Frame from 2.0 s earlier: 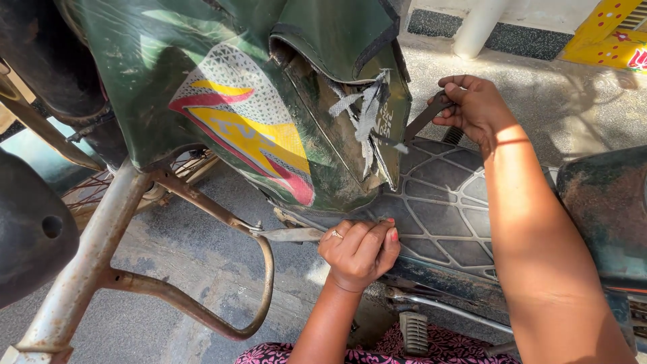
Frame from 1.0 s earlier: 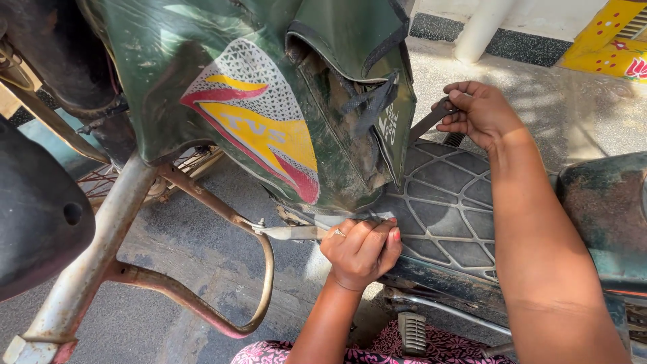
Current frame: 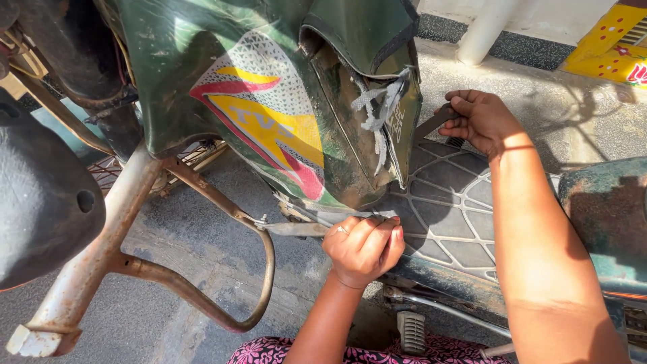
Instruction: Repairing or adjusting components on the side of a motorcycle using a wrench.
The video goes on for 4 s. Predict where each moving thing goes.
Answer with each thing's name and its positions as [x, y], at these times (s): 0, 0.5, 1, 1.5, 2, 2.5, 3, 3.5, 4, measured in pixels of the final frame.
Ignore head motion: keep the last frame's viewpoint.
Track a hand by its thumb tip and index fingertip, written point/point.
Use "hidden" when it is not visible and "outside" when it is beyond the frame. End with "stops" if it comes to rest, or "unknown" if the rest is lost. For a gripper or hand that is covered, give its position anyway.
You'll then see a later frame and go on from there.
dark flat metal wrench: [436, 121] [436, 133] [443, 134] [444, 142] [442, 143] [441, 141] [440, 139] [437, 137] hidden
right hand: [456, 96]/[447, 99] [445, 129]/[441, 116] [444, 144]/[444, 126] [450, 155]/[444, 135] [457, 154]/[450, 140] [451, 152]/[445, 137] [453, 151]/[445, 134] [446, 126]/[443, 126] [411, 92]/[404, 84]

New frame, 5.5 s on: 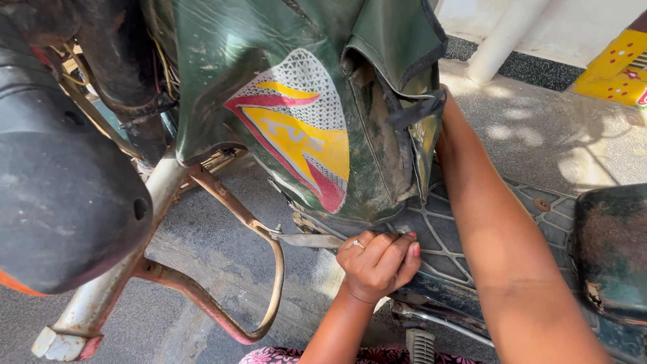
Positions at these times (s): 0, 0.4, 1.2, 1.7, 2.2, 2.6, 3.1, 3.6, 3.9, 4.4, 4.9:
right hand: [417, 93]/[412, 89] [434, 98]/[424, 91] [456, 110]/[459, 103] [459, 112]/[463, 106] [452, 121]/[451, 113] [462, 118]/[461, 111] [466, 119]/[466, 112] stops

